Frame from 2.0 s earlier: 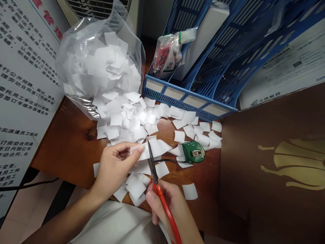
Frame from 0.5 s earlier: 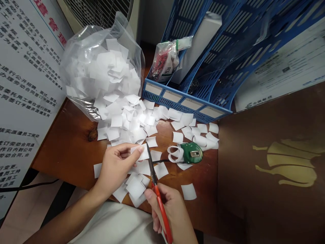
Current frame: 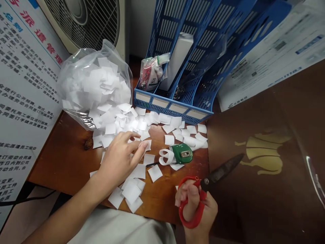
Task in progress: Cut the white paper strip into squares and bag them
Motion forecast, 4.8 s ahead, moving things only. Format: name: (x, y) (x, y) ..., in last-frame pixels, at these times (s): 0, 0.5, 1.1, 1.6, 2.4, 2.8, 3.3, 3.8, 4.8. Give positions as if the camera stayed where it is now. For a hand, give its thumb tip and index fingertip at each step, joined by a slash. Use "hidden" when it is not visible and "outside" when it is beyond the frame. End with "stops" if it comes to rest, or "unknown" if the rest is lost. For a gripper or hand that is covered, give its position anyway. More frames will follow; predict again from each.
red-handled scissors: (201, 188) (202, 193) (203, 192) (186, 177) (184, 171) (189, 173) (185, 170) (184, 170) hidden
long white paper strip: (167, 157) (167, 157) (168, 156) (162, 167) (160, 163) (161, 161) (159, 161) (158, 162) (150, 157)
small white paper square: (146, 145) (148, 137) (146, 146) stops
left hand: (145, 144)/(144, 152) (150, 137)/(145, 145) (169, 173)/(172, 173) (160, 171)/(157, 182) (158, 165)/(150, 167) (158, 156)/(148, 162) (156, 160)/(151, 153) (154, 162)/(153, 157) (141, 158)/(141, 153)
right hand: (185, 182)/(184, 192) (187, 184)/(184, 190) (187, 183)/(184, 190) (167, 171)/(172, 183) (162, 166)/(168, 175) (166, 164)/(169, 174) (161, 163)/(169, 175) (159, 162)/(169, 174) unknown

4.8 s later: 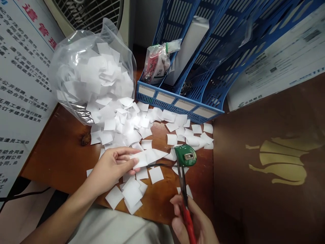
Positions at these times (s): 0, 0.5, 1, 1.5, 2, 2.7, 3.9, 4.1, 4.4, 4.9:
red-handled scissors: hidden hidden (162, 196) (162, 195) (161, 195) (204, 191) (230, 195) (208, 172) (207, 166) (198, 216)
long white paper strip: (151, 157) (150, 159) (151, 160) (151, 160) (152, 160) (166, 157) (167, 160) (166, 164) (165, 164) (162, 146)
left hand: (142, 158)/(141, 153) (139, 161)/(138, 158) (144, 161)/(143, 157) (145, 161)/(143, 158) (144, 161)/(140, 158) (143, 150)/(143, 146) (169, 160)/(162, 168) (170, 165)/(161, 171) (167, 162)/(162, 169) (162, 141)/(156, 148)

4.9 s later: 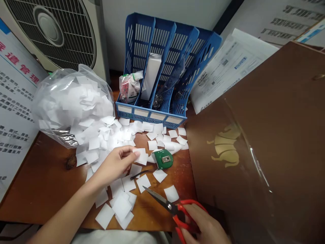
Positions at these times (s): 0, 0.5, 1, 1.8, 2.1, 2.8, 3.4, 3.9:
red-handled scissors: (175, 211) (156, 199) stops
green tape measure: (164, 159) (163, 159) (176, 168) stops
long white paper strip: (142, 157) (148, 158) (152, 153) (142, 173) (146, 175) (140, 178) (144, 181) (145, 186)
left hand: (141, 152)/(139, 159) (150, 154)/(148, 163) (147, 150)/(144, 161) (138, 170)/(138, 183) (138, 173)/(135, 186) (137, 176)/(137, 190) (137, 177)/(139, 175) (135, 174)/(138, 174)
right hand: (181, 218)/(174, 212) (163, 167)/(170, 162) (171, 166)/(181, 169) (150, 170)/(137, 150) (153, 175)/(153, 172) (148, 175)/(140, 188) (141, 178)/(139, 177) (136, 174)/(140, 182)

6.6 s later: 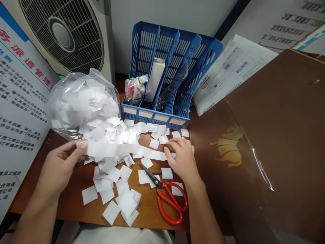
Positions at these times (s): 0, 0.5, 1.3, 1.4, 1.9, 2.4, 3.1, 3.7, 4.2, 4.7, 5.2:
green tape measure: (178, 161) (177, 159) (181, 163) (180, 164) (185, 162) (176, 151) (170, 149) (173, 150) (178, 154) (181, 153) (184, 152)
long white paper strip: (124, 150) (135, 145) (170, 165) (171, 161) (169, 156) (166, 156) (156, 140) (129, 145) (130, 155) (113, 157) (147, 145)
right hand: (168, 149)/(165, 146) (174, 153)/(174, 151) (174, 166)/(171, 149) (173, 165)/(170, 150) (177, 161)/(183, 150) (169, 155)/(173, 146) (169, 152)/(169, 148) (169, 148)/(172, 148) (172, 155)/(174, 139) (150, 168)/(146, 158) (177, 153)/(182, 143)

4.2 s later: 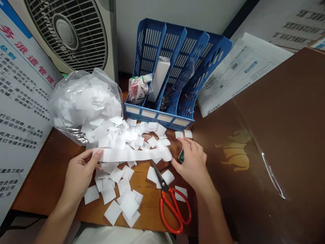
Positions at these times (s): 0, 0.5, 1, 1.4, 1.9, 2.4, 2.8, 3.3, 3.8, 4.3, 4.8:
green tape measure: (182, 155) (188, 156) (188, 154) (185, 163) (162, 149) (180, 146) (180, 150) stops
long white paper strip: (133, 155) (116, 157) (150, 146) (159, 142) (153, 143) (159, 147) (155, 147) (155, 146) (147, 145) (137, 158) (138, 160)
left hand: (104, 150)/(103, 151) (113, 164)/(110, 171) (137, 145)/(139, 145) (149, 142)/(154, 138) (149, 141)/(155, 139) (143, 141)/(149, 140) (138, 142)/(141, 140) (137, 143)/(138, 144) (140, 148)/(140, 146) (138, 159)/(138, 158) (139, 158)/(137, 163)
right hand: (176, 156)/(177, 139) (154, 170)/(150, 160) (181, 154)/(186, 144) (180, 171)/(168, 145) (159, 154)/(157, 139) (176, 152)/(176, 139) (177, 152)/(175, 146) (173, 148)/(178, 142) (141, 145)/(140, 148) (139, 153)/(139, 158) (139, 156)/(139, 160)

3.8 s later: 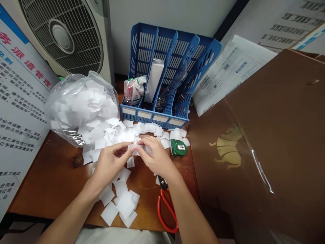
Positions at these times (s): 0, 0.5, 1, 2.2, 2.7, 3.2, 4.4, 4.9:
red-handled scissors: (165, 191) (165, 191) (165, 191) (165, 193) (174, 197) (166, 197) (163, 191) (147, 193)
long white paper strip: (142, 146) (133, 158) (134, 161) (147, 150) (146, 150) (145, 151) (143, 149) (143, 152)
left hand: (135, 149)/(136, 147) (134, 159)/(134, 158) (135, 158)/(133, 163) (129, 158)/(128, 160) (127, 159)/(127, 158) (129, 156)/(128, 157) (131, 154)/(131, 158) (132, 156)/(131, 164)
right hand: (137, 146)/(136, 148) (134, 153)/(135, 159) (135, 157)/(135, 161) (169, 207)/(174, 208) (169, 212)/(173, 205) (151, 194)/(158, 202) (150, 196)/(152, 204) (143, 197)/(143, 211)

